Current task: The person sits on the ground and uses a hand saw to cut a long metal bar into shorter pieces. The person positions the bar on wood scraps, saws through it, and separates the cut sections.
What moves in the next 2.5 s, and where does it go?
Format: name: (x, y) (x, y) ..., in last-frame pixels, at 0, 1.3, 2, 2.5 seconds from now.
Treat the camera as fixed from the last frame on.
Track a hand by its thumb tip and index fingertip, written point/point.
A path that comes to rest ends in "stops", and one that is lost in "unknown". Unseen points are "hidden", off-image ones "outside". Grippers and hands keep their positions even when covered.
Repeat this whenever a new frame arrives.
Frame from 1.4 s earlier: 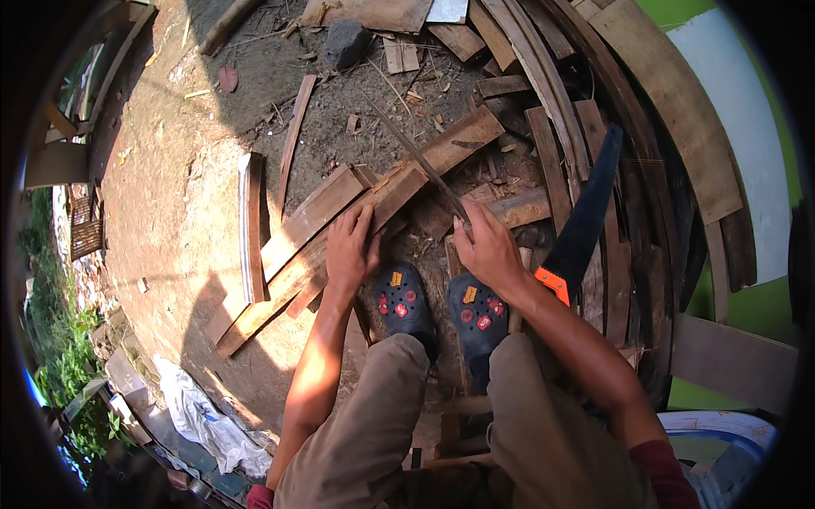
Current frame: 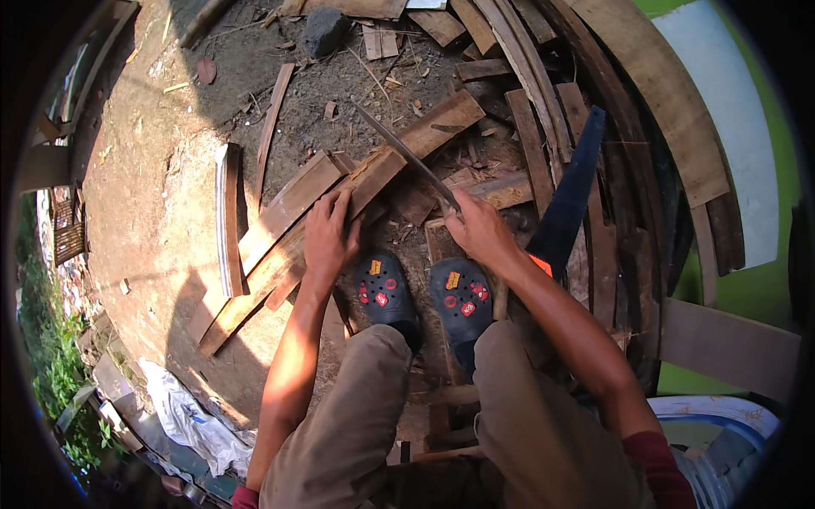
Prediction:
long-bladed machete: (418, 164) (419, 168) (435, 152) (465, 156)
long wooden bar with silver metal face: (354, 197) (351, 197) (331, 188) (301, 225)
left hand: (355, 222)/(347, 187) (356, 220)/(346, 186) (339, 187)/(326, 165) (361, 196)/(337, 169)
right hand: (453, 213)/(455, 201) (453, 215)/(457, 201) (462, 209)/(461, 191) (473, 216)/(478, 199)

